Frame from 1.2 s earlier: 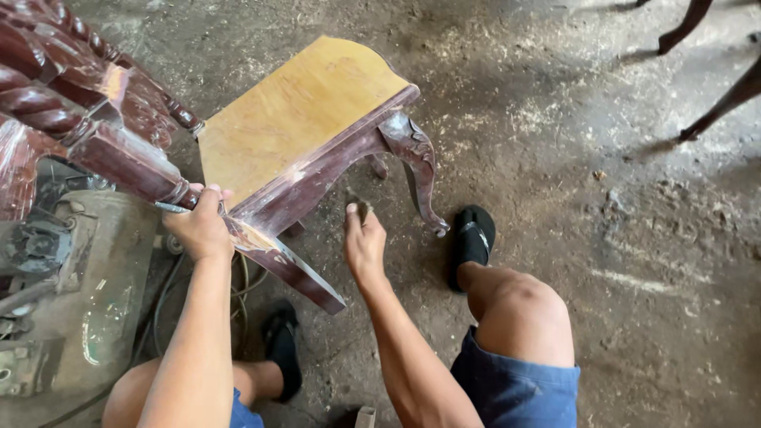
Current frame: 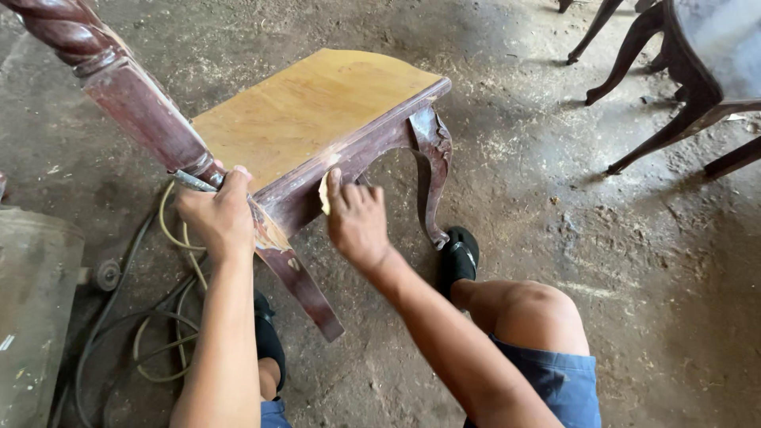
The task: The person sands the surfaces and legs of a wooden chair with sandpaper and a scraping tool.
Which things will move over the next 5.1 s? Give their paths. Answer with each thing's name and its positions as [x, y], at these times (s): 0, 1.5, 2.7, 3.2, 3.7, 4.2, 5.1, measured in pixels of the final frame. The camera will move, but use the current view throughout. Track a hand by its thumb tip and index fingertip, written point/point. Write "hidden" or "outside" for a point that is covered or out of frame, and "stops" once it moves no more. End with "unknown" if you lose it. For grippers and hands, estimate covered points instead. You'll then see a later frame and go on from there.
wooden chair with yellow seat: [285, 140] [281, 147] [298, 138] [300, 129] [301, 133] [298, 139] [285, 135]
folded sandpaper: [325, 193] [294, 216] [340, 191] [377, 150] [366, 161] [368, 155] [382, 171]
metal scraping tool: [194, 182] [179, 185] [178, 189] [175, 186] [184, 187] [186, 190] [182, 185]
left hand: [239, 171]/[222, 173] [232, 177]/[206, 170] [230, 177]/[208, 168] [230, 179]/[207, 172] stops
right hand: [350, 194]/[350, 157] [310, 215]/[294, 187] [353, 205]/[365, 169] [373, 175]/[390, 142] [378, 174]/[382, 137] [377, 166]/[386, 130] [381, 180]/[383, 143]

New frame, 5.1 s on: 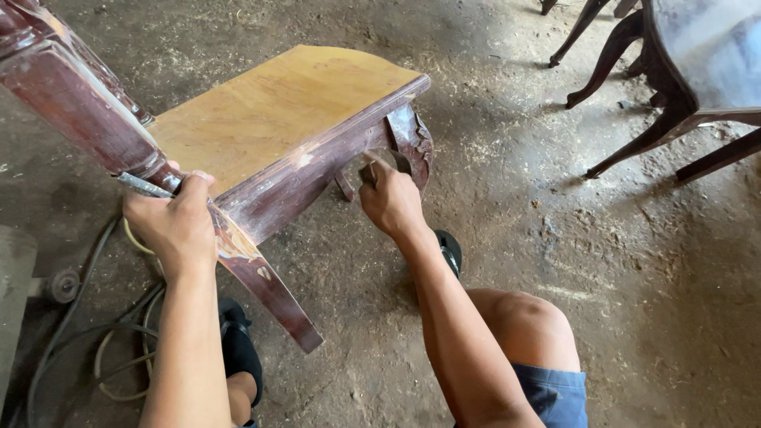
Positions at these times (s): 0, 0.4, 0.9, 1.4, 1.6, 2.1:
wooden chair with yellow seat: [264, 133] [265, 129] [260, 125] [276, 110] [271, 129] [308, 153]
folded sandpaper: [369, 174] [362, 181] [279, 251] [327, 264] [324, 251] [402, 239]
metal scraping tool: [144, 185] [146, 182] [161, 178] [192, 191] [204, 224] [254, 279]
left hand: [203, 175]/[179, 175] [204, 173]/[175, 170] [206, 157]/[189, 164] [234, 179]/[222, 184] [242, 200]/[232, 202] [293, 268]/[297, 282]
right hand: [367, 184]/[370, 144] [359, 189]/[357, 192] [298, 264]/[289, 249] [340, 278]/[335, 265] [340, 264]/[333, 251] [407, 270]/[413, 244]

